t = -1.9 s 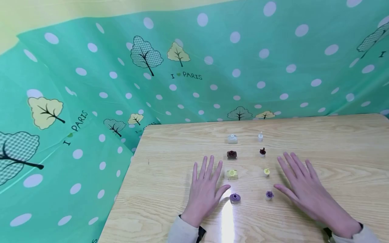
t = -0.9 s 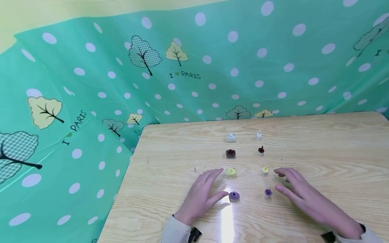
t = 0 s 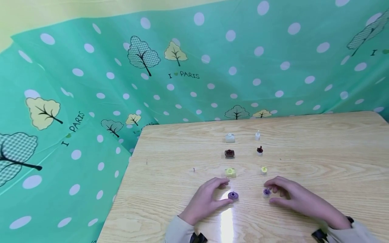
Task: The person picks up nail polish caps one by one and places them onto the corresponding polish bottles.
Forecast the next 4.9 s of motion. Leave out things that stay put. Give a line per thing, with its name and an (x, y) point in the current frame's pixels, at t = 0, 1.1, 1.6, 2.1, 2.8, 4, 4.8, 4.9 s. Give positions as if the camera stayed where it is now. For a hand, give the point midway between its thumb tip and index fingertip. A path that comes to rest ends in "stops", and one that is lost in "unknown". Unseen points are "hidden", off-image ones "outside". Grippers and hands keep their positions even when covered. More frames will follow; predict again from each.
purple nail polish bottle: (233, 196) (234, 196) (233, 196) (231, 193) (228, 186) (229, 187) (233, 189) (234, 189)
white cap with purple brush: (267, 193) (267, 193) (266, 191) (266, 189) (264, 179) (260, 184) (255, 187) (254, 187)
right hand: (265, 195) (260, 197) (259, 197) (260, 195) (263, 184) (258, 187) (252, 191) (251, 191)

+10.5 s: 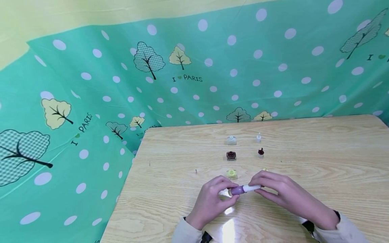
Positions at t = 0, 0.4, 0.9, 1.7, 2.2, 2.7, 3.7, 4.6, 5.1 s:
white cap with purple brush: (251, 188) (251, 188) (251, 190) (251, 187) (250, 187) (250, 187) (246, 185) (235, 187) (231, 188)
right hand: (253, 192) (252, 193) (254, 192) (252, 191) (250, 191) (251, 190) (253, 187) (263, 187) (268, 185)

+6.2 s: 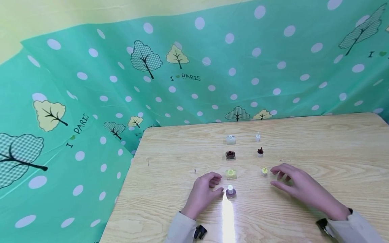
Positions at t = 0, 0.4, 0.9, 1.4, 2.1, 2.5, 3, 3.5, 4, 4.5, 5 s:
white cap with yellow brush: (264, 171) (264, 171) (264, 171) (264, 171) (264, 171) (263, 171) (261, 171) (260, 170) (257, 170) (253, 171) (251, 171)
left hand: (221, 185) (222, 180) (225, 177) (227, 177) (228, 177) (227, 178) (226, 176) (224, 174) (224, 173) (226, 174) (228, 175)
right hand: (270, 179) (268, 176) (265, 176) (263, 175) (260, 176) (260, 176) (259, 174) (257, 172) (255, 174) (251, 175) (249, 176)

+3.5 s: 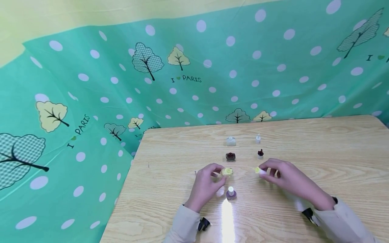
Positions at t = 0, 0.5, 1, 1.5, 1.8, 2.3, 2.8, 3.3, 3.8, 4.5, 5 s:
yellow nail polish bottle: (227, 172) (226, 173) (228, 174) (229, 175) (230, 175) (233, 174) stops
white cap with yellow brush: (261, 171) (258, 171) (254, 173) (252, 173) (250, 173) (247, 173) (244, 173) stops
left hand: (224, 176) (225, 175) (227, 176) (229, 177) (229, 177) (230, 177) (233, 176) stops
right hand: (258, 174) (255, 175) (252, 177) (250, 178) (248, 178) (246, 177) (243, 176) (243, 176) (244, 176) (247, 177) (247, 178)

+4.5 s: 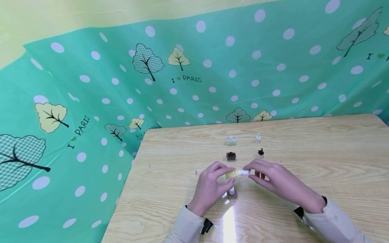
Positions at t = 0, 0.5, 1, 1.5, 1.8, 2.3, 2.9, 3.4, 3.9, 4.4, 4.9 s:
white cap with yellow brush: (244, 173) (243, 173) (242, 171) (244, 172) (243, 171) (242, 172) (244, 172) (241, 172) (241, 170) (241, 169) (235, 165)

